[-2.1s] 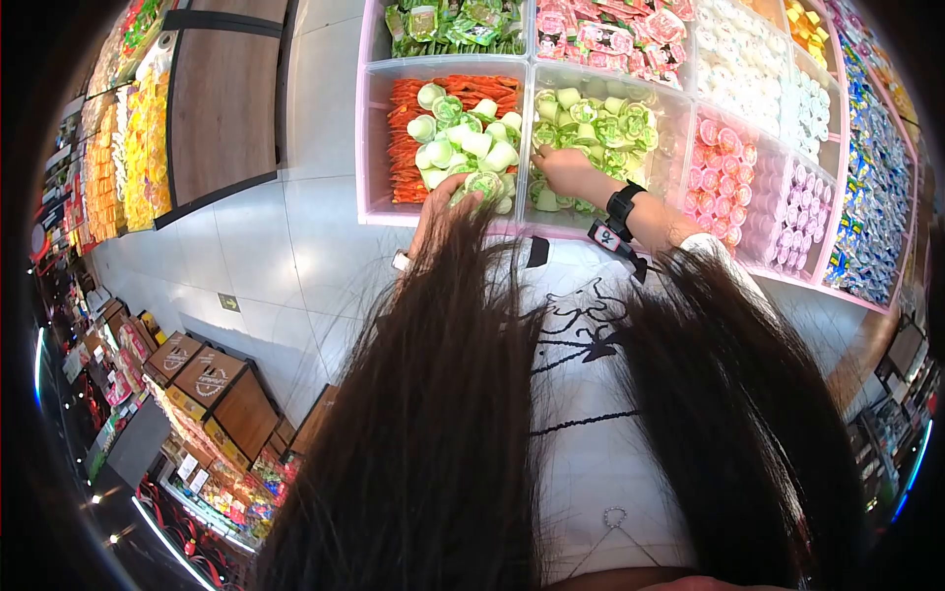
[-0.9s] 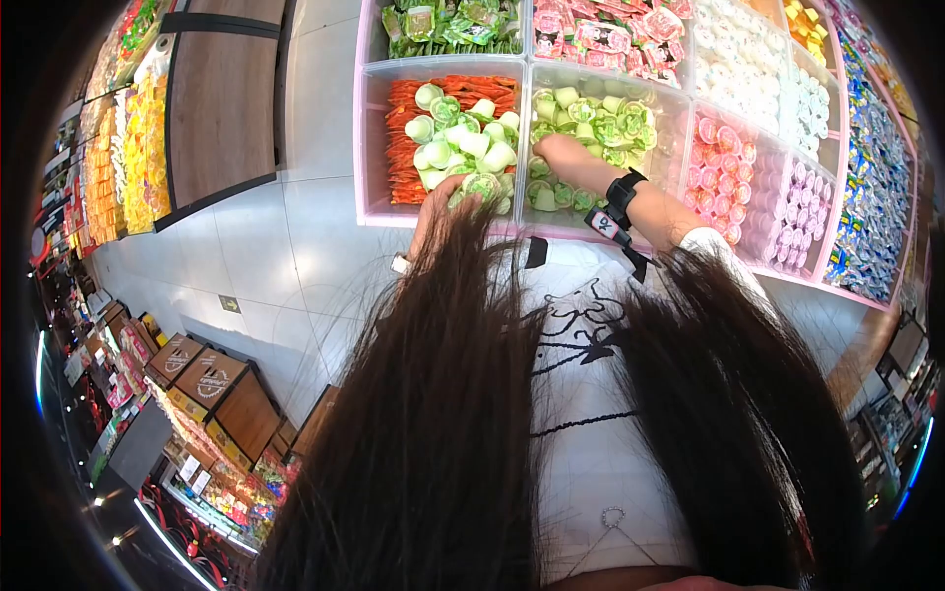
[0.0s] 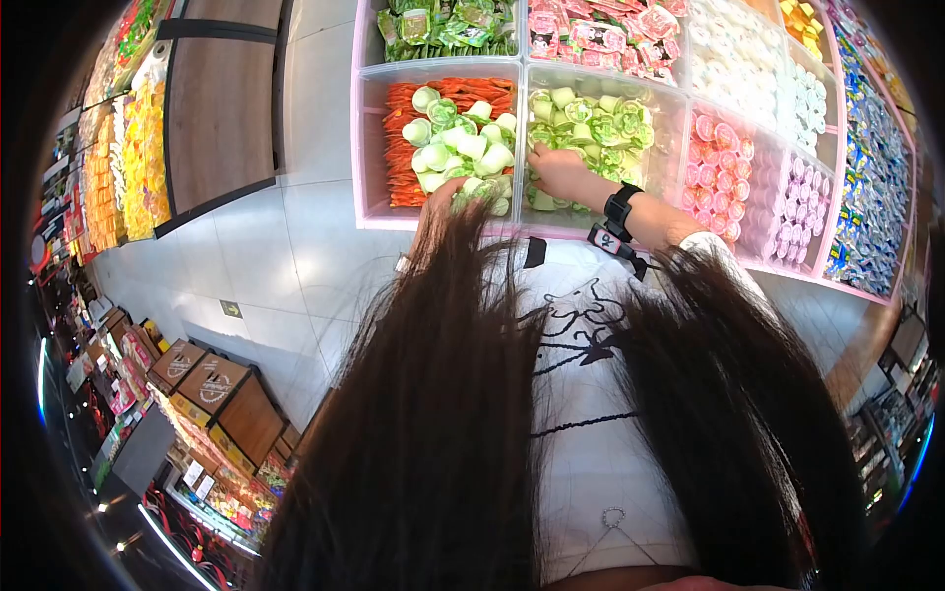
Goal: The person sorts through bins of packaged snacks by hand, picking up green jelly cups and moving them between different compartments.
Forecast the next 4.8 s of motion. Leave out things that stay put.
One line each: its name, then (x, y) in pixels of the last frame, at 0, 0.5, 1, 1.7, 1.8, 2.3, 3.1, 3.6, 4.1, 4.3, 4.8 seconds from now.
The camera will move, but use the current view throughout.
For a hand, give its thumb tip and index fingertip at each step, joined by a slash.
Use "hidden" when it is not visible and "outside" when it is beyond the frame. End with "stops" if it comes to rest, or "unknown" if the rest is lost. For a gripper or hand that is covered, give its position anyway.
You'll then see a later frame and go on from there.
handful of green jelly cups: (484, 194) (483, 195) (489, 193) (558, 152) (573, 157) hidden hidden (501, 147) hidden hidden hidden
left hand: (484, 199)/(474, 186) (484, 200)/(472, 183) (490, 198)/(483, 183) (546, 125)/(577, 133) (573, 142)/(587, 152) (551, 198)/(548, 193) (554, 196)/(549, 193) (500, 150)/(488, 132) (485, 101)/(471, 76) (597, 145)/(601, 105) (624, 142)/(602, 94)
right hand: (541, 178)/(539, 166) (540, 180)/(537, 174) (549, 206)/(556, 189) (589, 159)/(598, 131) (592, 170)/(601, 151) (630, 204)/(630, 205) (621, 199)/(625, 195) (543, 162)/(548, 130) (580, 122)/(607, 94) (615, 129)/(660, 123) (625, 121)/(640, 128)

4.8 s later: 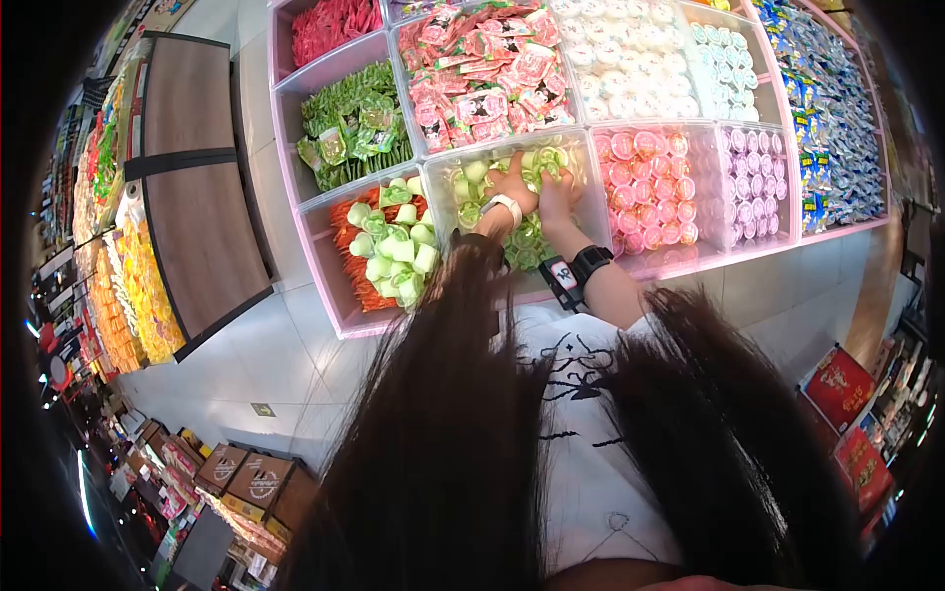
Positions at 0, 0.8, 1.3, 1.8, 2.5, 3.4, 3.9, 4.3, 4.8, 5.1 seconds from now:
bunch of green jelly cups: (543, 165) (550, 177) (397, 224) (404, 211) (397, 206) stops
green jelly cup: hidden (562, 147) (450, 122) (450, 122) (395, 257) hidden hidden hidden hidden hidden
left hand: (545, 194)/(513, 153) (552, 220)/(542, 153) (423, 258)/(370, 216) (396, 240)/(370, 206) (378, 264)/(351, 238) (562, 199)/(557, 211) (552, 199)/(542, 200) (554, 204)/(545, 206) (561, 206)/(544, 194) (564, 199)/(546, 184)
right hand: (542, 171)/(562, 169) (557, 175)/(563, 154) (398, 242)/(388, 202) (417, 173)/(415, 150) (411, 266)/(398, 248) (596, 217)/(606, 196) stops

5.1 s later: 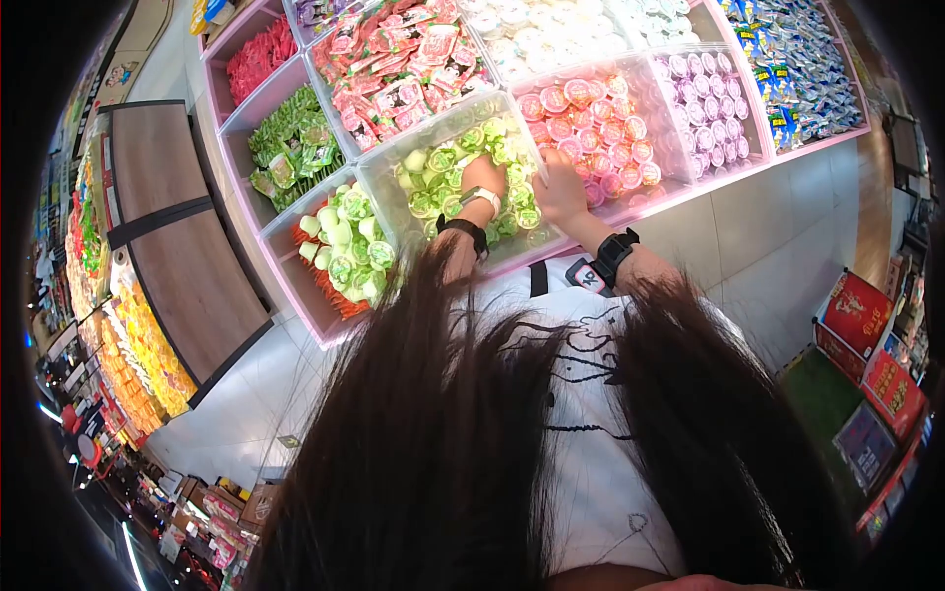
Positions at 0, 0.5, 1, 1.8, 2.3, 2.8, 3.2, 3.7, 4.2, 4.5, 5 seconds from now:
left hand: (508, 167)/(489, 157) (476, 147)/(466, 139) (483, 149)/(478, 148) (462, 163)/(461, 163) (458, 164)/(462, 164) (460, 162)/(461, 161) (463, 160)/(465, 160) (473, 160)/(465, 169) (478, 167)/(461, 162) (491, 175)/(472, 170) (506, 171)/(492, 163)

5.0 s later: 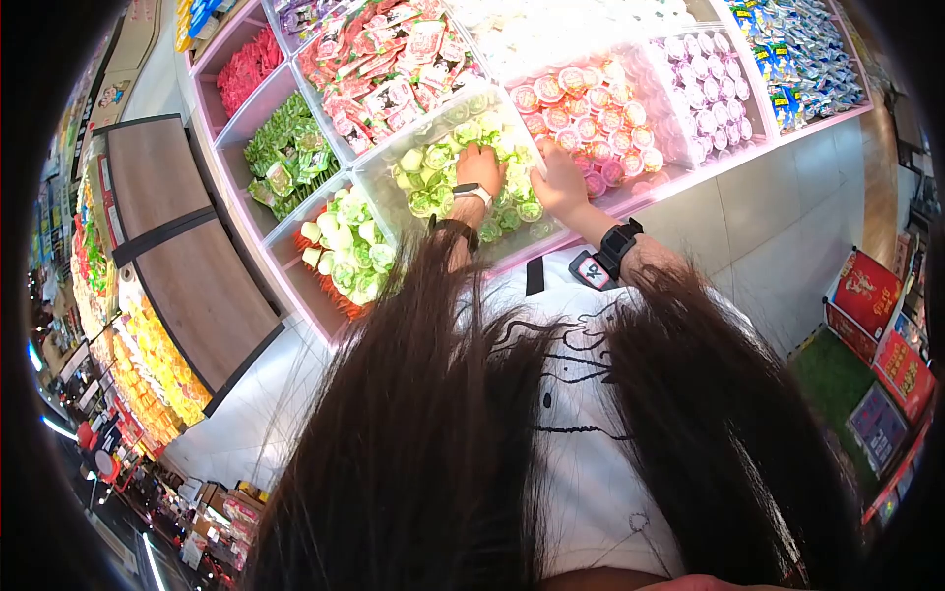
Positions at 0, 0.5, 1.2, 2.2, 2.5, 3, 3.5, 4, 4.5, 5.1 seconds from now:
green jelly cup: hidden hidden hidden hidden hidden hidden hidden (404, 237) (390, 241) (370, 262)
left hand: (504, 164)/(490, 158) (489, 166)/(477, 158) (447, 183)/(446, 184) (476, 196)/(450, 192) (474, 194)/(451, 187) (459, 200)/(452, 190) (441, 188)/(436, 187) (391, 242)/(386, 239) (376, 250)/(371, 245) (356, 268)/(355, 263)
right hand: (534, 170)/(538, 147) (535, 169)/(539, 146) (534, 169)/(538, 147) (533, 168)/(538, 148) (534, 168)/(539, 148) (532, 169)/(537, 146) (497, 214)/(491, 210) (488, 219)/(489, 216) (480, 225)/(479, 219) (444, 218)/(437, 199)

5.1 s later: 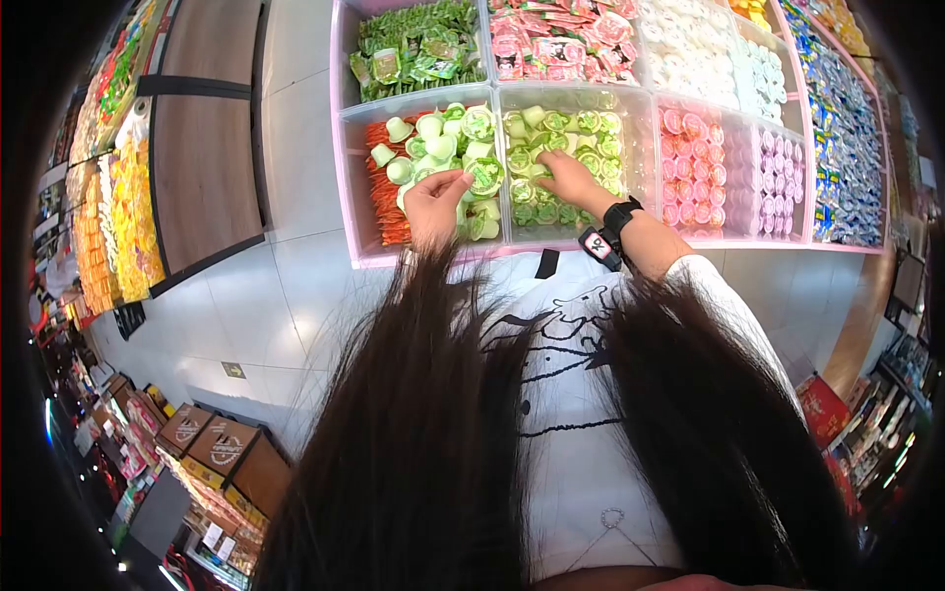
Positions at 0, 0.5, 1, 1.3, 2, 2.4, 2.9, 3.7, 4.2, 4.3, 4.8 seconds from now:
green jelly cup: (484, 177) (521, 194) (539, 207) (540, 203) (544, 196) (544, 196) (543, 195) (544, 194) (543, 201) stops
green jelly cup: hidden (583, 202) (594, 134) (592, 128) hidden hidden hidden hidden hidden hidden hidden
left hand: (469, 176)/(463, 172) (510, 193)/(505, 187) (536, 213)/(535, 208) stops
right hand: (540, 181)/(541, 162) (584, 214)/(581, 194) (590, 148)/(585, 141) (596, 137)/(590, 132) (584, 154)/(577, 145) (571, 160)/(569, 157) (573, 152)/(575, 151) (575, 155)/(576, 153) (547, 156)/(541, 152) (545, 155)/(544, 154) (548, 149)/(550, 151)

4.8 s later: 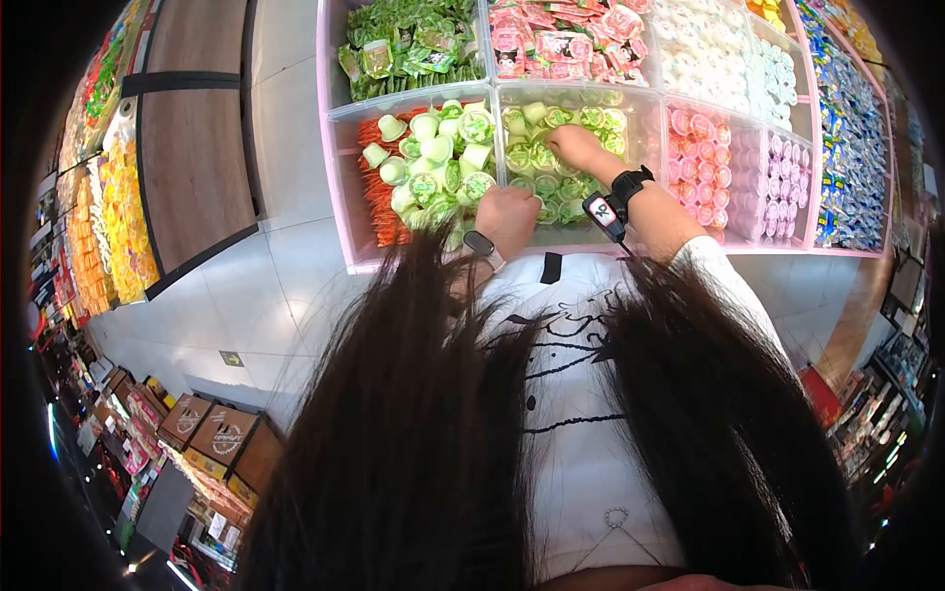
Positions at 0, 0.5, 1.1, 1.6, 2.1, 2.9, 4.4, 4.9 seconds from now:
green jelly cup: (545, 208) (542, 217) stops
green jelly cup: hidden hidden (519, 158) (519, 152) (529, 137) (522, 166) (532, 164) hidden
right hand: (549, 146)/(551, 148) (557, 156)/(556, 149) (530, 177)/(532, 168) (527, 166)/(529, 164) (537, 130)/(539, 132) (530, 163)/(533, 162) (542, 177)/(547, 163) (537, 174)/(534, 165)

